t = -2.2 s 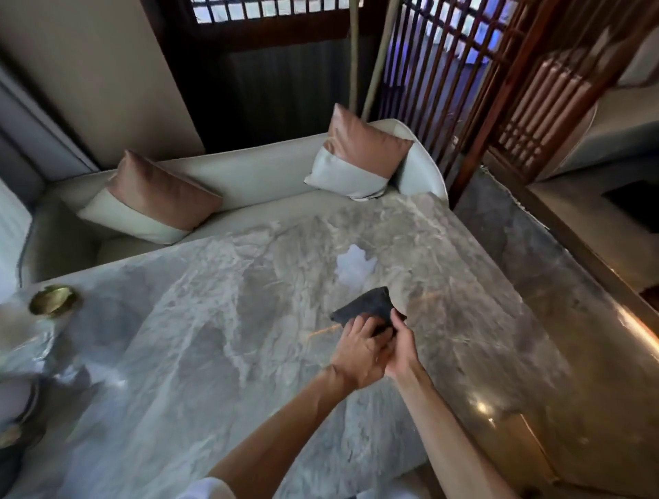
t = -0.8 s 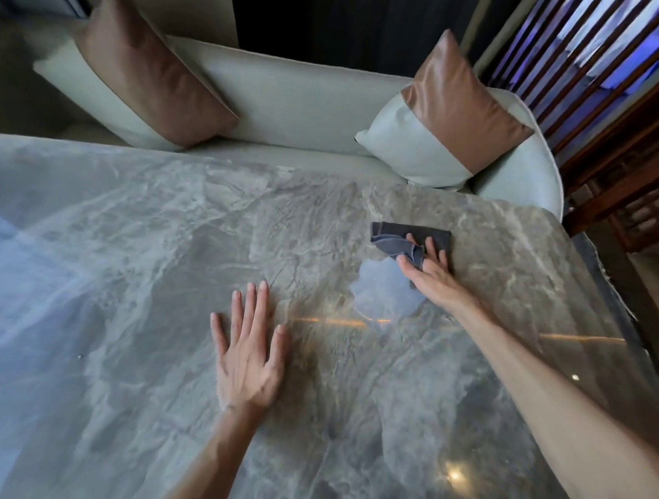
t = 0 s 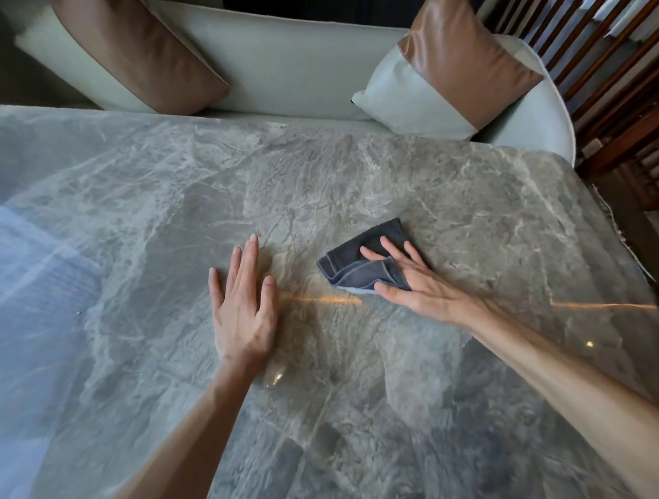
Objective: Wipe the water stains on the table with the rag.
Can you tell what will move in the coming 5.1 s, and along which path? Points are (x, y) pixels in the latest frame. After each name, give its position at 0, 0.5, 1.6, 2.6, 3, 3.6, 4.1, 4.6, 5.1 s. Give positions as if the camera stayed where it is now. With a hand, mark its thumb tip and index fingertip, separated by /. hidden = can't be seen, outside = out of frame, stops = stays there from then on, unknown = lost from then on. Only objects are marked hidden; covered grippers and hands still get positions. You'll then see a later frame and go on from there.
dark gray folded rag: (368, 261) (379, 310) (371, 376) (414, 209) (379, 336) (291, 439) (455, 250) (401, 206) (313, 390)
left hand: (266, 276)/(252, 236) (270, 277)/(262, 239) (283, 284)/(286, 251) (281, 283)/(284, 250) (280, 286)/(284, 251) (234, 282)/(255, 251) (283, 280)/(290, 249) (277, 280)/(275, 240) (222, 306)/(234, 272)
right hand: (375, 284)/(357, 255) (380, 340)/(360, 308) (382, 401)/(356, 368) (412, 224)/(413, 203) (382, 370)/(373, 324) (265, 462)/(281, 402) (482, 218)/(445, 226) (388, 224)/(394, 199) (294, 431)/(303, 374)

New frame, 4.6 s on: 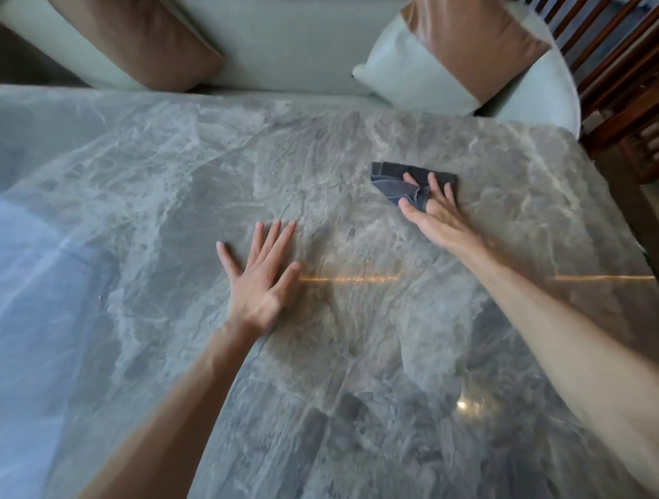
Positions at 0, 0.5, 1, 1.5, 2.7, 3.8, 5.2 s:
dark gray folded rag: (412, 183) (334, 365) (143, 439) (325, 435) outside outside outside
left hand: (296, 260)/(290, 221) (245, 286)/(253, 253) (83, 341)/(97, 298) (184, 390)/(192, 343) (168, 373)/(161, 336) outside outside
right hand: (400, 202)/(404, 177) (320, 400)/(325, 348) (98, 498)/(125, 432) (309, 474)/(317, 411) outside outside outside

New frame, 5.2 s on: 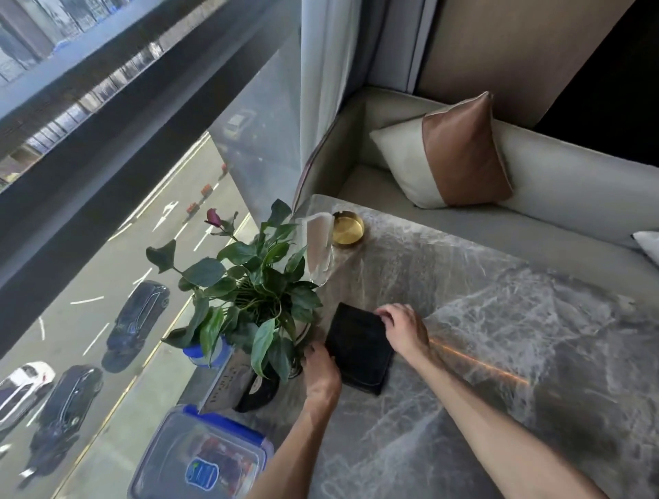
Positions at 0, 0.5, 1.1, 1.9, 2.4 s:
dark gray folded rag: (360, 346) (359, 348) (345, 338) (352, 341) (352, 344)
left hand: (329, 356)/(318, 343) (323, 357)/(320, 341) (351, 383)/(348, 359) (356, 370)/(333, 338) (360, 390)/(345, 353)
right hand: (386, 316)/(377, 313) (345, 310)/(349, 304) (347, 306)/(347, 299) (361, 357)/(362, 324) (381, 357)/(388, 330)

